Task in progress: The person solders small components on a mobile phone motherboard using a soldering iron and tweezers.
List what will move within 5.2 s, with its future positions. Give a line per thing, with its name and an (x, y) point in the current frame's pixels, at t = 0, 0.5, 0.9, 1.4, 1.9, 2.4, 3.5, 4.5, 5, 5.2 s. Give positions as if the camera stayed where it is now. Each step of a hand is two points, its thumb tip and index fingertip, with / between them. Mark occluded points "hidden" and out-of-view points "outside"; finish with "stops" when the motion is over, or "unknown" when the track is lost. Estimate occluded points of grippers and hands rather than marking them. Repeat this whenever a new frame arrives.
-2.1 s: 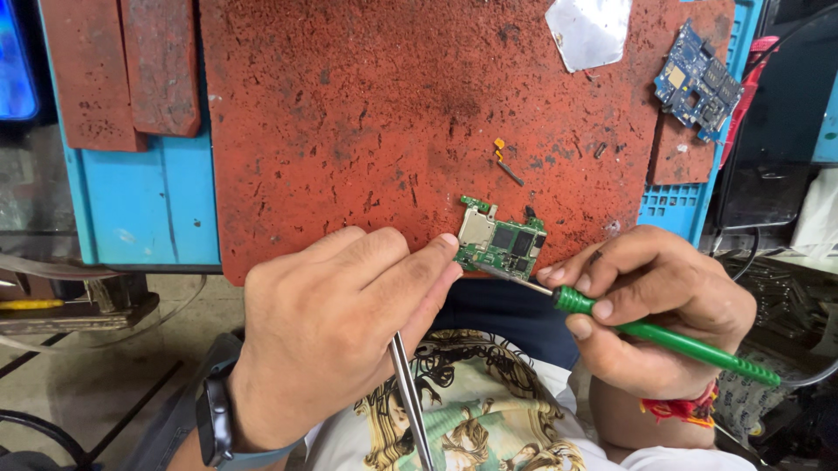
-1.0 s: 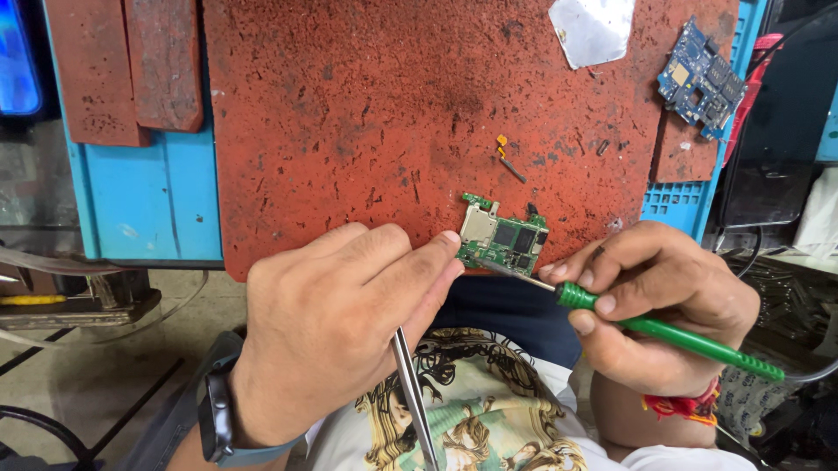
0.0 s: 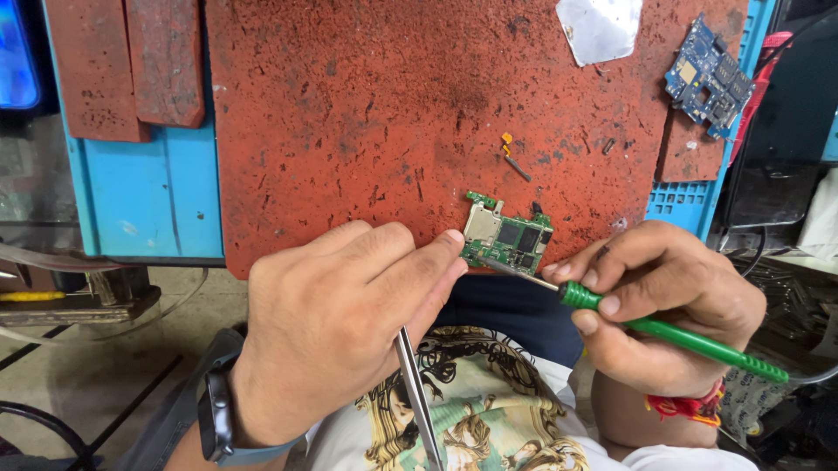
metal tweezers: (416, 399) (416, 398) (418, 398) (364, 393) (235, 324) (189, 264) (171, 138) (339, 286) (355, 290) (355, 288)
left hand: (456, 274)/(452, 246) (455, 273)/(452, 245) (456, 275)/(453, 247) (457, 280)/(442, 254) (363, 253)/(324, 183) (292, 168)/(247, 122) (321, 171)/(301, 141) (426, 291)/(424, 255) (429, 288)/(435, 254) (428, 286)/(436, 255)

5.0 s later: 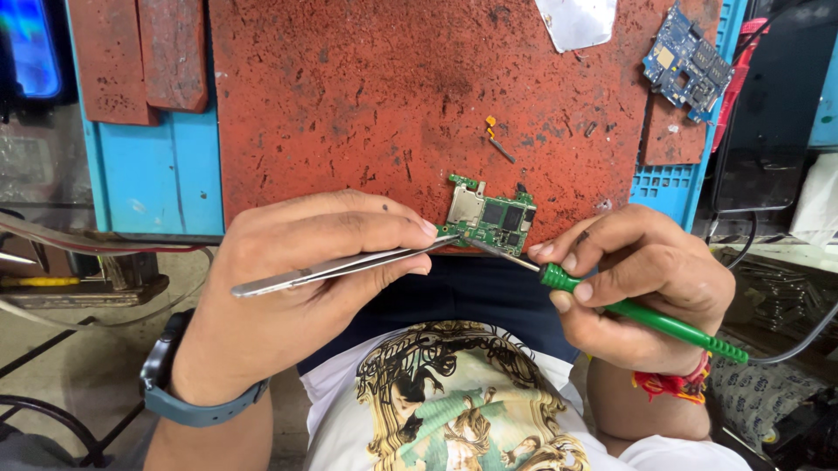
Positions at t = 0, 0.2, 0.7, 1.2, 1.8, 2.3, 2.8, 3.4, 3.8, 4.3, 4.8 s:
green soldering iron: (608, 301) (609, 301) (610, 299) (611, 299) (610, 299) (614, 298) (614, 298) (615, 299) (614, 298) (623, 283) (432, 100)
left hand: (414, 266)/(419, 232) (413, 264)/(419, 233) (413, 259)/(418, 233) (407, 259)/(420, 234) (397, 265)/(416, 238) (416, 258)/(415, 229) (411, 259)/(415, 231) (411, 259)/(416, 234) (411, 259)/(415, 232) (412, 261)/(412, 238) (390, 273)/(398, 249)
right hand: (556, 290)/(591, 292) (556, 290)/(591, 292) (557, 291)/(592, 291) (561, 291)/(595, 290) (560, 289)/(594, 290) (563, 287)/(595, 286) (563, 290)/(594, 287) (565, 286)/(596, 286) (563, 286)/(594, 286) (579, 282)/(617, 266) (423, 116)/(422, 71)

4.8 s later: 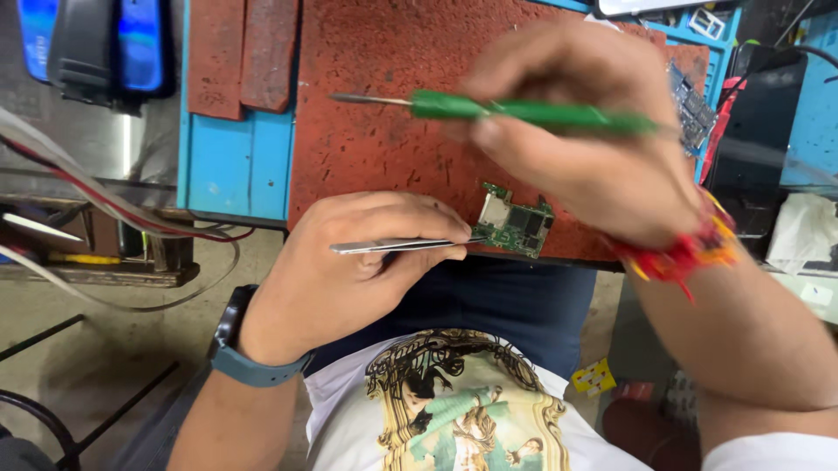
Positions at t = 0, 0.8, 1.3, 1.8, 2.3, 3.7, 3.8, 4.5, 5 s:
green soldering iron: (504, 113) (396, 81) (394, 84) (394, 79) (388, 71) (635, 279) stops
right hand: (494, 125)/(499, 90) (405, 100)/(402, 72) (404, 105)/(397, 77) (401, 101)/(393, 69) (396, 98)/(392, 62) (591, 280)/(623, 281) stops

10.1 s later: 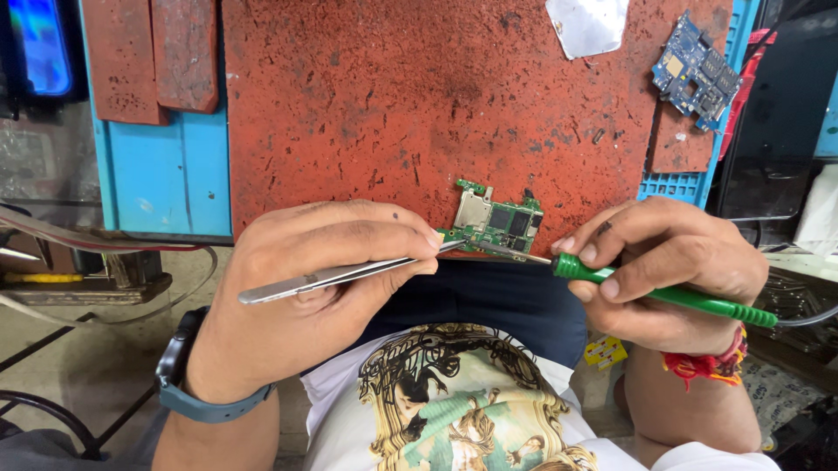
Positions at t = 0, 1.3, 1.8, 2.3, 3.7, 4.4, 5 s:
green soldering iron: (625, 283) (623, 281) (625, 282) (623, 283) (624, 285) (674, 269) (694, 279)
metal tweezers: hidden (350, 267) (350, 268) (349, 268) (349, 268) (347, 255) (340, 218)
right hand: (577, 287)/(612, 285) (578, 296)/(610, 287) (577, 296)/(611, 288) (577, 293)/(611, 286) (578, 299)/(611, 289) (641, 280)/(681, 275) (658, 296)/(704, 291)

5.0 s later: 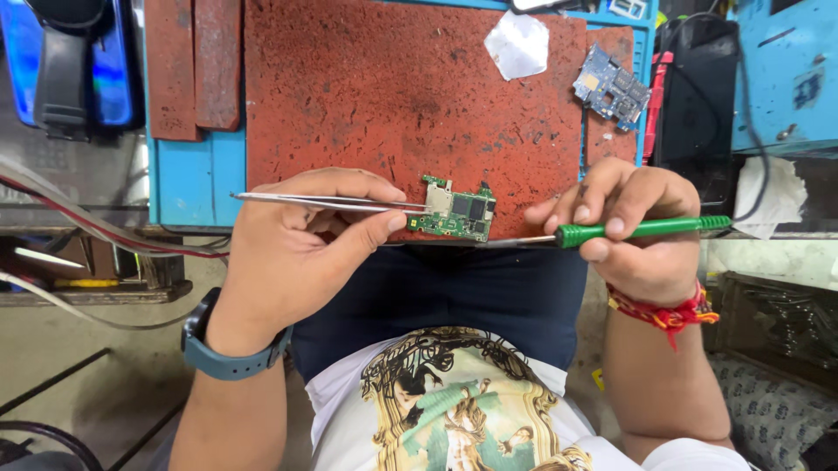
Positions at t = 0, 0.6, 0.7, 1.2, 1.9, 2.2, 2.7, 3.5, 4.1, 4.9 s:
green soldering iron: (605, 233) (542, 252) (531, 226) (551, 247) (492, 346) (499, 328) (582, 271) (593, 194) (568, 215) (566, 218)
green phone motherboard: (453, 212) (436, 220) (432, 219) (426, 214) (407, 217) (405, 215) (411, 216) stops
left hand: (392, 222)/(392, 202) (384, 209)/(384, 191) (381, 208)/(383, 192) (383, 224)/(386, 200) (385, 228)/(386, 205) (387, 231)/(388, 208) (386, 225)/(388, 202) stops
right hand: (583, 252)/(612, 240) (528, 265)/(557, 255) (521, 244)/(550, 235) (545, 261)/(571, 261) (491, 364)/(516, 340) (499, 343)/(525, 325) (564, 274)/(596, 254) (583, 193)/(623, 163) (538, 223)/(597, 186) (538, 224)/(594, 191)

